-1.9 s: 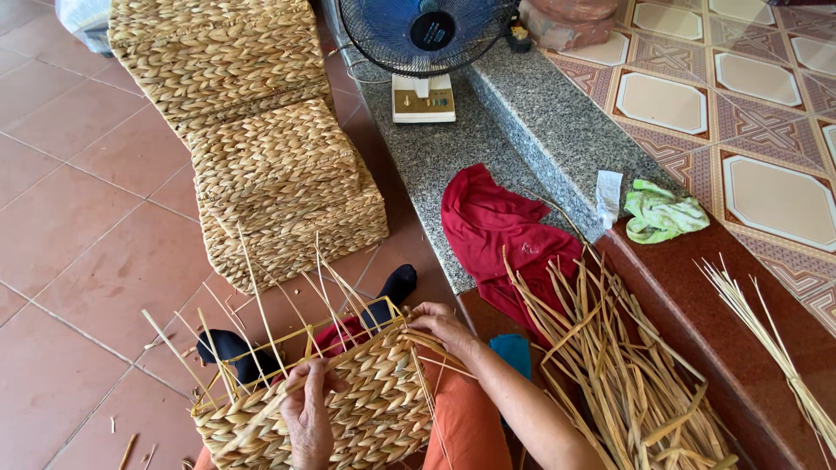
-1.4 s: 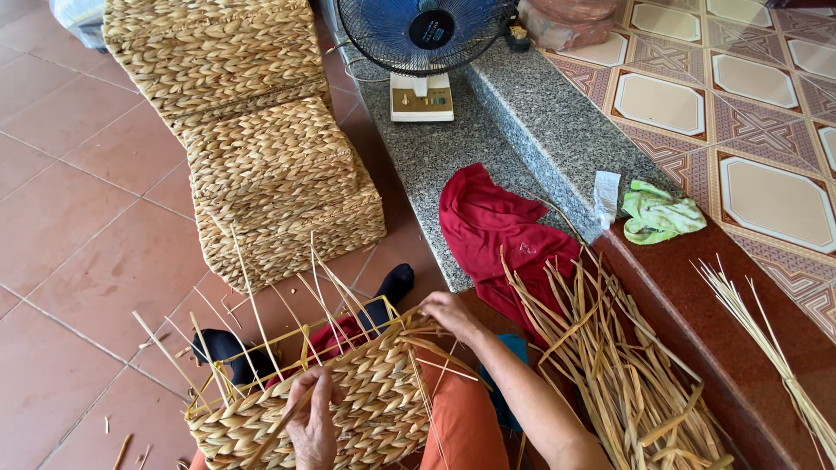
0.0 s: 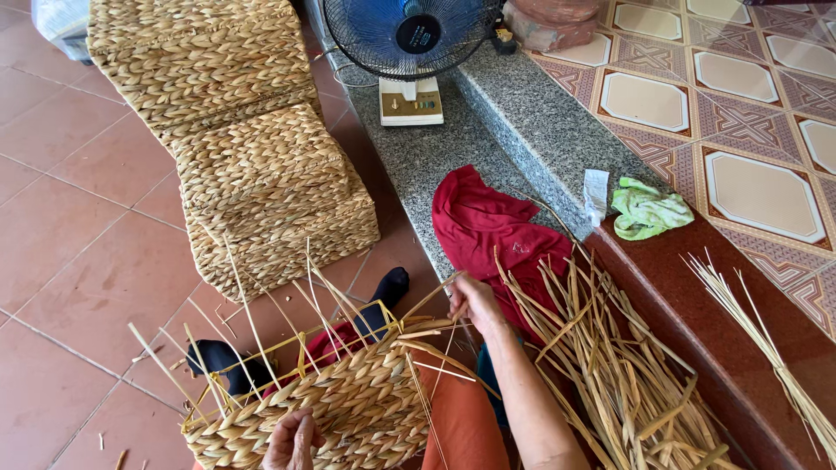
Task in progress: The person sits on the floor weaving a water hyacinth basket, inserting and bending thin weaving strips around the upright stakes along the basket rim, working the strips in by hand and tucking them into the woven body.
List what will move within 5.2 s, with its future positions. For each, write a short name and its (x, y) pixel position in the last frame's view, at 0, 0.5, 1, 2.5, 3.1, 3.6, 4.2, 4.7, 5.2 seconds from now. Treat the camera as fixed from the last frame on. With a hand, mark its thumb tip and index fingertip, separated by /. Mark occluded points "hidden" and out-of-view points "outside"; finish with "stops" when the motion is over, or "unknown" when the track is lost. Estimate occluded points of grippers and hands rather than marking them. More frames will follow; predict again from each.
dried water hyacinth strand: (438, 313) (451, 307) (438, 334) (506, 347) (402, 425) (391, 421) (387, 427) (387, 406) (387, 401)
left hand: (309, 401)/(309, 392) (309, 403)/(310, 396) (310, 406)/(310, 397) (379, 375)/(375, 352) (390, 348)/(393, 336) (384, 349)/(384, 338) (394, 371)/(404, 345) (380, 334)/(391, 318) (387, 341)/(387, 331)
right hand: (452, 267)/(443, 282) (468, 269)/(486, 289) (421, 322)/(419, 319) (424, 339)/(439, 346) (424, 340)/(417, 344) (396, 324)/(402, 320) (397, 308)/(398, 306) (393, 308)/(387, 320) (392, 309)/(377, 322)

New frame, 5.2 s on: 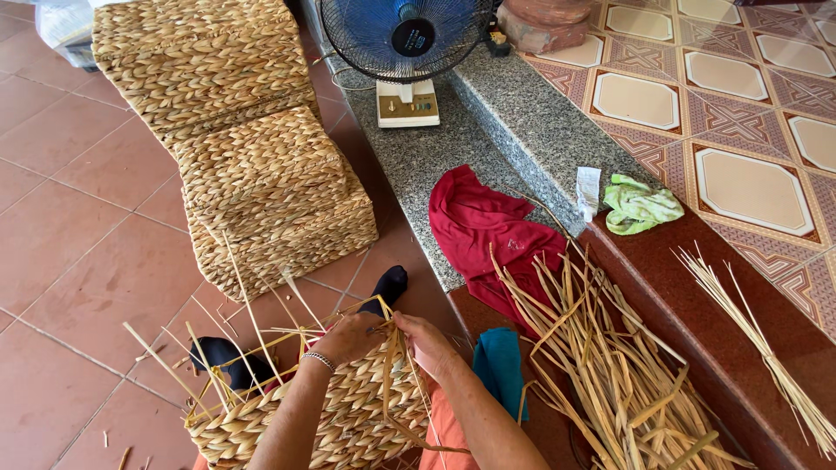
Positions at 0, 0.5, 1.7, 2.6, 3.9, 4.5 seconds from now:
partly woven basket with yellow frame: (320, 410) (321, 407) (337, 415) (411, 364) (343, 421) (311, 419)
dried water hyacinth strand: (387, 396) (379, 393) (399, 385) (472, 332) hidden hidden
left hand: (385, 337)/(386, 328) (381, 325)/(382, 318) (321, 387)/(317, 379) outside outside (358, 428)/(352, 408)
right hand: (390, 305)/(376, 318) (390, 303)/(377, 318) (405, 304)/(397, 309) (441, 293)/(448, 275) (362, 386)/(361, 377) (374, 411)/(369, 399)

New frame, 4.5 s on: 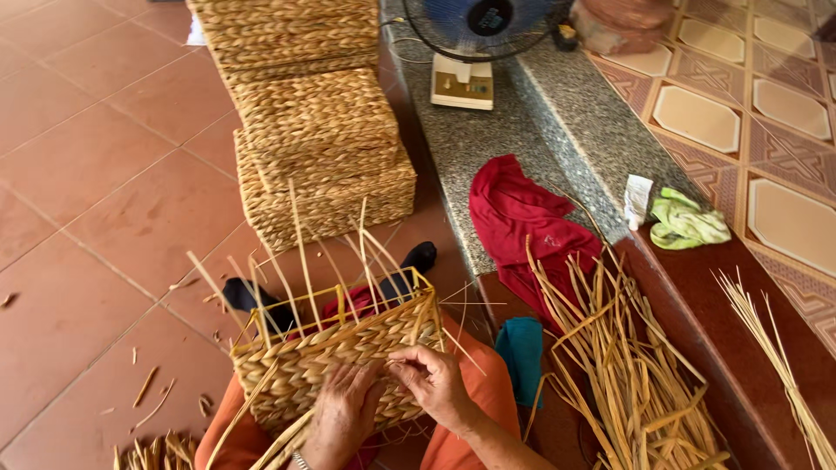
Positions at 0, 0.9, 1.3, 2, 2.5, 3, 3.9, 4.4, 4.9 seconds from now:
long dried water hyacinth strand: (290, 433) (309, 375) (309, 376) (334, 404) (361, 322) (379, 352) (352, 399) (290, 366) (295, 366)
left hand: (381, 382)/(378, 363) (406, 310)/(411, 298) (407, 312)/(414, 299) (416, 337)/(420, 327) (360, 327)/(352, 326) (352, 359)/(344, 346) (255, 388)/(251, 371) (411, 300)/(404, 299) (405, 322)/(401, 306)
right hand: (397, 370)/(393, 358) (429, 319)/(416, 303) (425, 304)/(421, 296) (409, 298)/(409, 289) (408, 302)/(412, 299) (407, 294)/(414, 276) (424, 303)/(427, 301) (422, 313)/(422, 305) (413, 292)/(420, 286)

